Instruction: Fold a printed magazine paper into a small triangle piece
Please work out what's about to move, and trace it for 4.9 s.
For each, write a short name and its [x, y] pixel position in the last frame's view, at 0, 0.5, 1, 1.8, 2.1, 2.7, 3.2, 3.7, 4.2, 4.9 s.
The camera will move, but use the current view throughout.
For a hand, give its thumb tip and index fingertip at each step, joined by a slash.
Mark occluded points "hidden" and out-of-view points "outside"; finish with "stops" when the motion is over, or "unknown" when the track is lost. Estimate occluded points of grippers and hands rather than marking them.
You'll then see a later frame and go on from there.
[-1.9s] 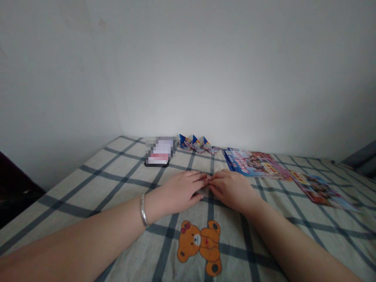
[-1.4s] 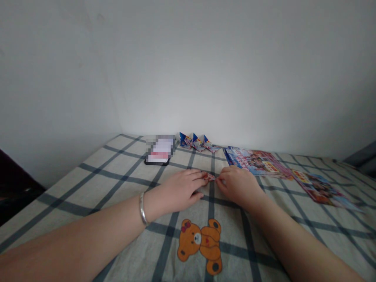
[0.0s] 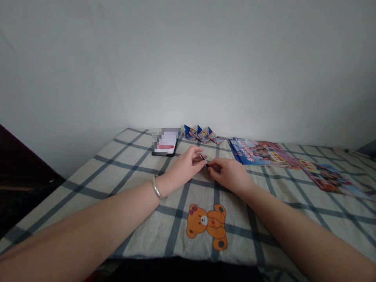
small folded magazine paper: [203, 160] [205, 159] [209, 163] [209, 170] stops
left hand: [205, 162]/[203, 152] [206, 165]/[207, 153] [205, 164]/[211, 150] [202, 172]/[213, 167] [202, 172]/[213, 168] [203, 172]/[214, 169] [201, 174]/[212, 176] [202, 174]/[210, 176] [205, 172]/[207, 162] [208, 171]/[202, 173]
right hand: [210, 169]/[208, 168] [209, 168]/[209, 169] [211, 166]/[213, 167] [216, 167]/[212, 167] [213, 169]/[209, 165] [216, 167]/[210, 167] [216, 170]/[211, 170] [210, 176]/[208, 165] [210, 176]/[209, 164] [206, 175]/[213, 174]

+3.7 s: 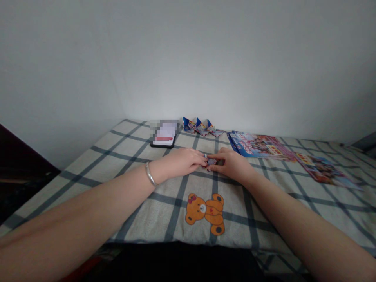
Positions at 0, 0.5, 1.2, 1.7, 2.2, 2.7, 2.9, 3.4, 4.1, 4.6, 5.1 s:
small folded magazine paper: [209, 161] [206, 161] [209, 160] [211, 162] [210, 159] [210, 159] [211, 157] stops
left hand: [201, 166]/[208, 168] [204, 164]/[205, 155] [207, 163]/[201, 165] [210, 163]/[207, 163] [205, 159]/[206, 160] [202, 157]/[202, 159] [204, 157]/[205, 158] [202, 156]/[200, 156] [205, 158]/[206, 157] [205, 159]/[206, 161] [207, 160]/[206, 161]
right hand: [209, 168]/[206, 157] [209, 167]/[207, 156] [205, 166]/[212, 166] [205, 165]/[212, 166] [208, 162]/[213, 164] [208, 164]/[211, 163] [210, 160]/[213, 163] [213, 156]/[212, 156] [209, 160]/[209, 158] [211, 160]/[210, 161] [213, 159]/[213, 159]

